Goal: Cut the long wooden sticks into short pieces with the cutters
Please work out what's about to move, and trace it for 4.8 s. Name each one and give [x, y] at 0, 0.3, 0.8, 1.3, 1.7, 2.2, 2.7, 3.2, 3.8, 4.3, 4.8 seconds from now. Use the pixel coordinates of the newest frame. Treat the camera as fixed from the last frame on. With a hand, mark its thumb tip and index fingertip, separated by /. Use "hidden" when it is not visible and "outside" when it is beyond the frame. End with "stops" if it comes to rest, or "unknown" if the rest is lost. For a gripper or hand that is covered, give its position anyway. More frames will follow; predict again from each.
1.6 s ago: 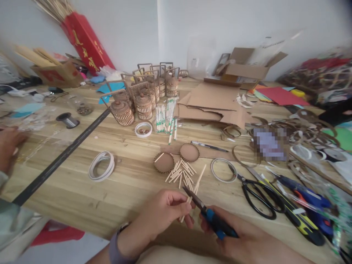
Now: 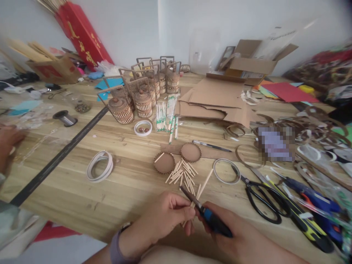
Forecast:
blue and black pliers: [206, 213] [205, 210] [206, 211] [204, 208] [203, 207] [213, 208] [199, 185] [193, 181] [207, 191] [191, 195] [192, 193]
long wooden stick: [199, 196] [197, 193] [199, 195] [199, 191] [199, 190] [180, 166] [197, 181] [195, 179] [189, 191] [182, 204] [181, 187]
left hand: [204, 208]/[198, 227] [201, 205]/[196, 216] [203, 205]/[201, 227] [199, 200]/[194, 218] [196, 198]/[193, 214] [176, 181]/[177, 193] [175, 193]/[184, 192] [173, 189]/[179, 191] [185, 186]/[181, 197] [192, 197]/[191, 208] [190, 179]/[188, 187]
right hand: [214, 239]/[203, 229] [217, 241]/[197, 225] [223, 246]/[203, 228] [212, 235]/[199, 221] [212, 235]/[200, 224] [207, 220]/[200, 211] [200, 189]/[196, 186] [195, 186]/[193, 182] [199, 192]/[195, 191] [193, 200]/[178, 179] [185, 196]/[186, 174]

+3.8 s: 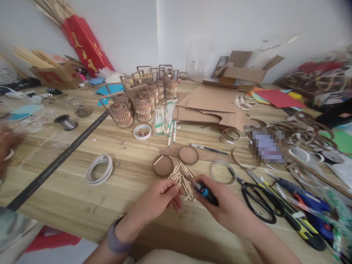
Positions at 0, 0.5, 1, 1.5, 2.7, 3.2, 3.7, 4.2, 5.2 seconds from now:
blue and black pliers: [203, 191] [189, 195] [189, 194] [201, 201] [202, 208] [202, 209] [201, 208] [201, 209] [195, 196]
long wooden stick: [187, 191] [180, 205] [179, 188] [179, 187] [192, 200] [193, 199] [193, 198] [192, 198] hidden
left hand: [183, 186]/[179, 197] [190, 197]/[189, 208] [187, 179]/[186, 188] [187, 185]/[187, 192] [198, 204]/[195, 216] [198, 205]/[194, 219] [195, 200]/[190, 212] [194, 200]/[189, 216] unknown
right hand: [196, 192]/[192, 191] [190, 201]/[176, 180] [183, 197]/[183, 175] [192, 206]/[189, 197] [210, 233]/[199, 223] [209, 231]/[197, 222] [205, 228]/[193, 221] [199, 224]/[191, 219] [201, 200]/[194, 199]

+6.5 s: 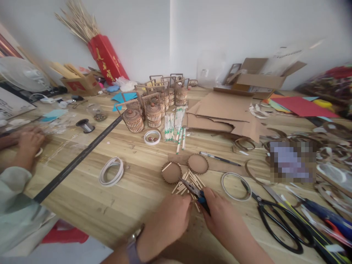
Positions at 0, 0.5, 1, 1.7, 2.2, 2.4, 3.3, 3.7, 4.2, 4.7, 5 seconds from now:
blue and black pliers: [201, 197] [207, 211] [210, 201] [221, 202] [220, 205] [223, 206] [219, 204] [228, 194] [239, 181] [218, 194] [217, 207]
green-printed chopstick wrapper: [179, 140] [179, 140] [179, 140] [179, 140] [179, 140] [179, 140] [181, 136] [180, 143] [217, 201] [209, 208] [219, 233]
long wooden chopstick: hidden hidden hidden hidden hidden hidden hidden hidden [218, 195] [208, 188] [197, 189]
short wooden stick piece: [166, 167] [166, 167] [166, 167] [166, 167] [169, 165] [171, 165] hidden hidden [175, 164] stops
left hand: [188, 202]/[192, 209] [204, 205]/[199, 210] [207, 209]/[203, 214] [178, 185]/[183, 183] [167, 166]/[165, 169] [168, 167]/[167, 171] [180, 150]/[179, 150] [178, 156]/[174, 157] [205, 229]/[186, 227] [216, 220]/[195, 219] [187, 176]/[189, 193]
right hand: [203, 203]/[200, 204] [207, 217]/[202, 219] [202, 206]/[201, 202] [213, 203]/[213, 204] [213, 206]/[212, 207] [215, 204]/[213, 202] [211, 204]/[210, 203] unknown

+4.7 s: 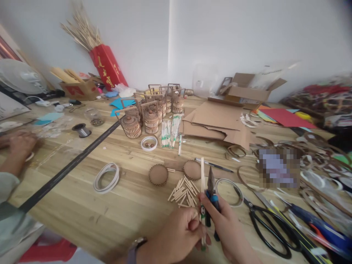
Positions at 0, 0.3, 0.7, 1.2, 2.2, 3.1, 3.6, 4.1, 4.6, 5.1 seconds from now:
blue and black pliers: [212, 200] [211, 213] [211, 233] [215, 224] [220, 210] [234, 213] [217, 210] [218, 205] [207, 207] [207, 218]
green-printed chopstick wrapper: [203, 213] [211, 236] hidden hidden hidden hidden hidden hidden hidden hidden
long wooden chopstick: [202, 194] [192, 196] [177, 195] [179, 194] [206, 185] [219, 193] [205, 184] [210, 191] [193, 192] [187, 187]
long wooden chopstick: hidden [195, 195] [183, 196] [183, 195] [209, 185] [222, 192] [204, 183] [204, 192] stops
pile of short wooden sticks: [185, 192] [185, 192] [185, 192] [185, 192] [184, 191] [176, 185] stops
left hand: [210, 226]/[190, 226] [183, 182]/[184, 199] [170, 172]/[172, 180] [168, 170]/[170, 175] [202, 231]/[210, 222] [184, 214]/[193, 203] [185, 203]/[185, 210] [194, 207]/[193, 215] [201, 211]/[199, 225] [199, 206]/[198, 213]
right hand: [198, 194]/[199, 207] [194, 210]/[203, 226] [198, 230]/[204, 244] unknown

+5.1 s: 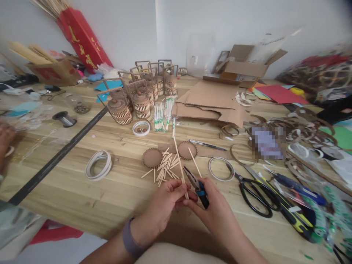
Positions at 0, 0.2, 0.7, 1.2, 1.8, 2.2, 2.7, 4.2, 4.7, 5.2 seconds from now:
blue and black pliers: [201, 192] [206, 197] [211, 209] [204, 207] [205, 206] [205, 208] [204, 205] [210, 201] [197, 184] [194, 184]
long wooden chopstick: [181, 167] [182, 168] [194, 181] [197, 184] [198, 183] [199, 183] [200, 183] [191, 164] [206, 176] [210, 179]
short wooden stick piece: [184, 192] [181, 194] [185, 207] [186, 208] [187, 207] [187, 209] [188, 204] hidden hidden hidden
left hand: [192, 183]/[192, 189] [190, 185]/[189, 190] [196, 203]/[196, 211] [199, 204]/[198, 218] [201, 204]/[198, 219] [197, 206]/[195, 217] [198, 198]/[195, 212] [185, 182]/[185, 195] [175, 181]/[180, 174] [177, 185]/[178, 192]
right hand: [187, 199]/[190, 185] [194, 204]/[192, 194] [209, 223]/[204, 223] [205, 221]/[198, 221] [209, 227]/[197, 223] [205, 221]/[199, 221] [207, 225]/[194, 221] [202, 204]/[201, 207] [192, 182]/[193, 185] [190, 181]/[194, 185]

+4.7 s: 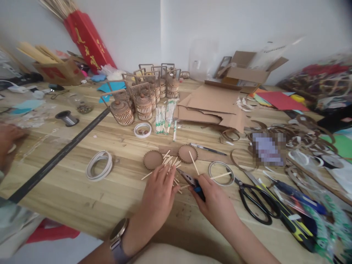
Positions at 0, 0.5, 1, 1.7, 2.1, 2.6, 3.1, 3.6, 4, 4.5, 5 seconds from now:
blue and black pliers: [197, 188] [194, 188] [198, 195] [191, 195] [213, 208] [204, 212] stops
long wooden chopstick: [206, 180] [210, 183] [207, 183] [183, 175] [183, 179] [195, 194] [198, 193] stops
left hand: [175, 184]/[180, 177] [177, 188]/[178, 196] [195, 189]/[191, 201] [190, 184]/[190, 190] [188, 189]/[188, 197] [199, 203]/[195, 215] [200, 204]/[195, 218] [199, 204]/[194, 218] [197, 203]/[192, 218] [194, 202]/[190, 219] [192, 201]/[191, 217]
right hand: [192, 185]/[193, 189] [190, 184]/[194, 188] [197, 199]/[187, 190] [183, 199]/[183, 178] [201, 212]/[197, 208] [203, 229]/[197, 224] [203, 231]/[198, 226] [198, 228]/[199, 226] [197, 230]/[194, 225] [192, 226]/[194, 223] [195, 228]/[192, 220]

